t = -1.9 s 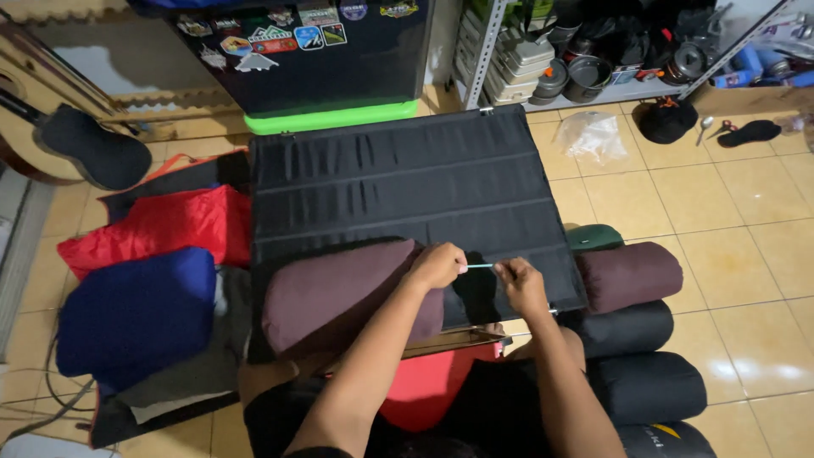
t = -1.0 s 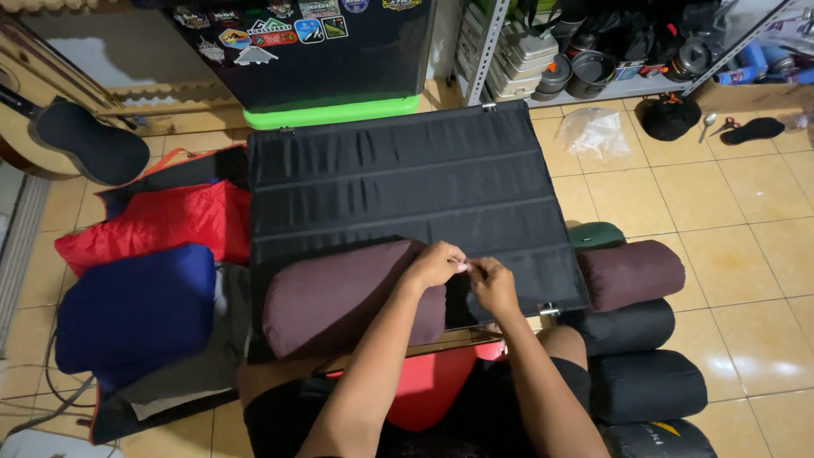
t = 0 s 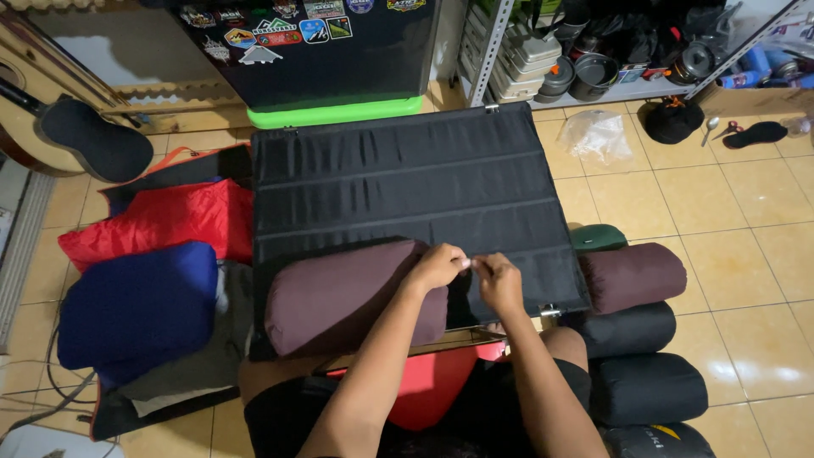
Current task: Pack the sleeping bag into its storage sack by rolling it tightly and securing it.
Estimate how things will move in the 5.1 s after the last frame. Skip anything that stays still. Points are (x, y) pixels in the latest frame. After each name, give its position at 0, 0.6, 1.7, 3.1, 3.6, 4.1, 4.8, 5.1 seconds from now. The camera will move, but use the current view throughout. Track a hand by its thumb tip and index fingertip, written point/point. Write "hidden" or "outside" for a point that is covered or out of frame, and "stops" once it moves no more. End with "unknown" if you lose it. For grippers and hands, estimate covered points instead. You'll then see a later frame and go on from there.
left hand: (468, 262)/(470, 265) (463, 255)/(466, 260) (402, 251)/(391, 238) (380, 253)/(361, 244) stops
right hand: (472, 262)/(472, 261) (469, 262)/(469, 258) (449, 280)/(449, 276) (447, 296)/(443, 276) (439, 286)/(432, 277) (434, 291)/(427, 283) (443, 287)/(442, 283) (437, 292)/(429, 291)

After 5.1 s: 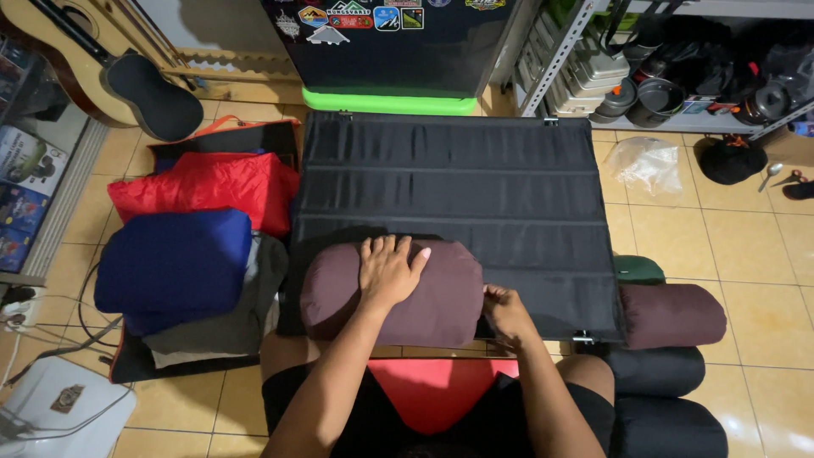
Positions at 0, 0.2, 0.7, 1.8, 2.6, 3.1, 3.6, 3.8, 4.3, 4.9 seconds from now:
left hand: (426, 251)/(406, 240) (427, 252)/(406, 240) (426, 252)/(406, 240) (426, 251)/(407, 237) (427, 249)/(407, 237) (426, 246)/(407, 237) (428, 245)/(409, 236) (427, 244)/(409, 235) (426, 243)/(409, 232) (308, 283)/(307, 266)
right hand: (472, 300)/(464, 297) (474, 298)/(470, 293) (469, 298)/(467, 290) (486, 293)/(484, 301) (487, 279)/(485, 273) (469, 287)/(469, 250) (452, 308)/(475, 250) (457, 296)/(470, 247) (457, 294)/(471, 247) (458, 340)/(485, 282)

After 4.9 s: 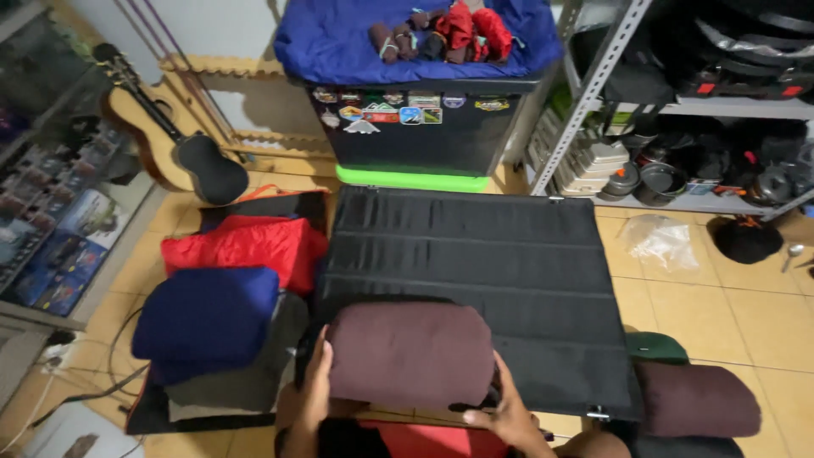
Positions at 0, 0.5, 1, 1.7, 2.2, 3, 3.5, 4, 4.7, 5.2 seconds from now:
maroon sleeping bag in drawstring sack: (408, 355) (435, 359) (434, 356) (448, 358) (446, 351) (450, 354) stops
left hand: (326, 342)/(326, 326) (402, 341)/(377, 318) (431, 343)/(416, 320) (364, 337)/(358, 335) (427, 340)/(416, 316) (362, 316)/(373, 315) (375, 329)/(375, 340) (448, 353)/(439, 324) (348, 332)/(357, 323) (375, 323)/(376, 321)
right hand: (464, 408)/(492, 350) (496, 327)/(523, 324) (435, 353)/(453, 319) (508, 347)/(532, 332) (432, 346)/(441, 318) (543, 331)/(517, 329) (525, 339)/(537, 348) (429, 368)/(435, 330) (570, 338)/(568, 343) (544, 325)/(536, 333)

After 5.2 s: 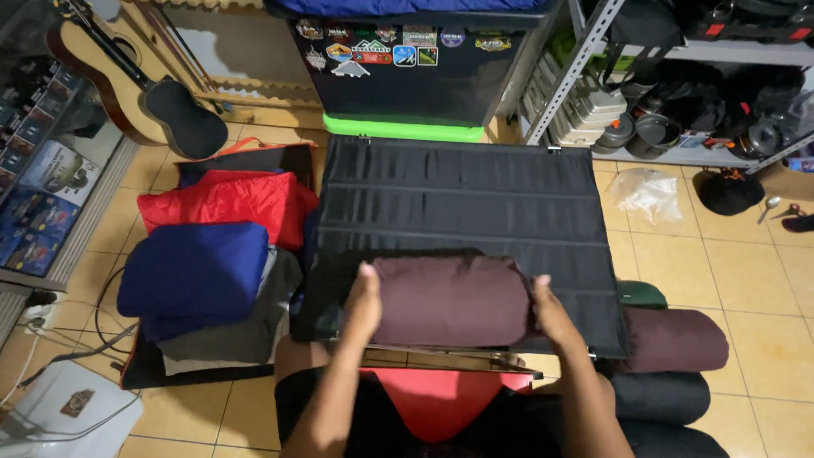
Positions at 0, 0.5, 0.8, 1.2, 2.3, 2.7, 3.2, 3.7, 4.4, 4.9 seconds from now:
left hand: (371, 270)/(371, 269) (431, 291)/(414, 268) (421, 287)/(399, 267) (417, 288)/(393, 267) (397, 280)/(371, 258) (443, 288)/(427, 264) (337, 272)/(348, 266) (344, 287)/(348, 288) (392, 309)/(372, 298) (419, 304)/(406, 287)
right hand: (539, 269)/(530, 278) (440, 304)/(458, 270) (498, 300)/(518, 274) (498, 320)/(516, 275) (500, 294)/(521, 284) (470, 296)/(483, 269) (537, 290)/(520, 285) (529, 273)/(523, 275) (492, 290)/(486, 283) (491, 311)/(484, 295)

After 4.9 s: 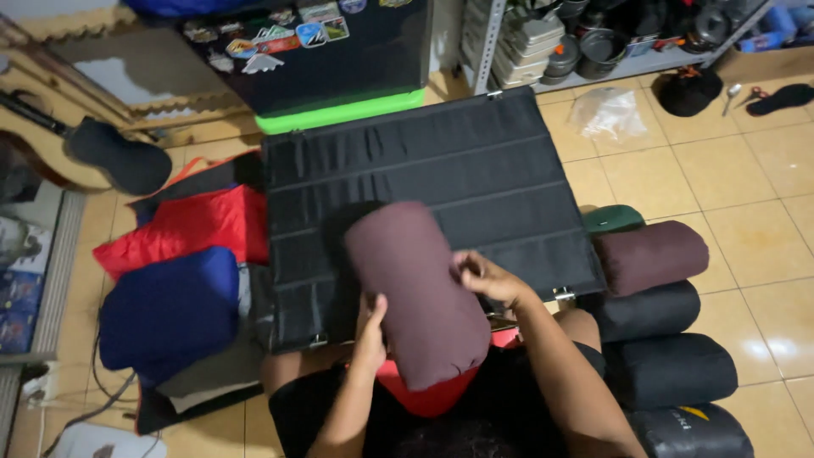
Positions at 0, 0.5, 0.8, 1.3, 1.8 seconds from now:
maroon sleeping bag in drawstring sack: (417, 294) (440, 290) (462, 286) (448, 249) (439, 246)
left hand: (383, 293)/(372, 278) (423, 289)/(384, 264) (423, 282)/(416, 266) (409, 235)/(428, 235) (397, 234)/(429, 230)
right hand: (456, 282)/(451, 266) (461, 278)/(465, 253) (502, 283)/(481, 282) (506, 280)/(497, 225) (460, 283)/(502, 234)

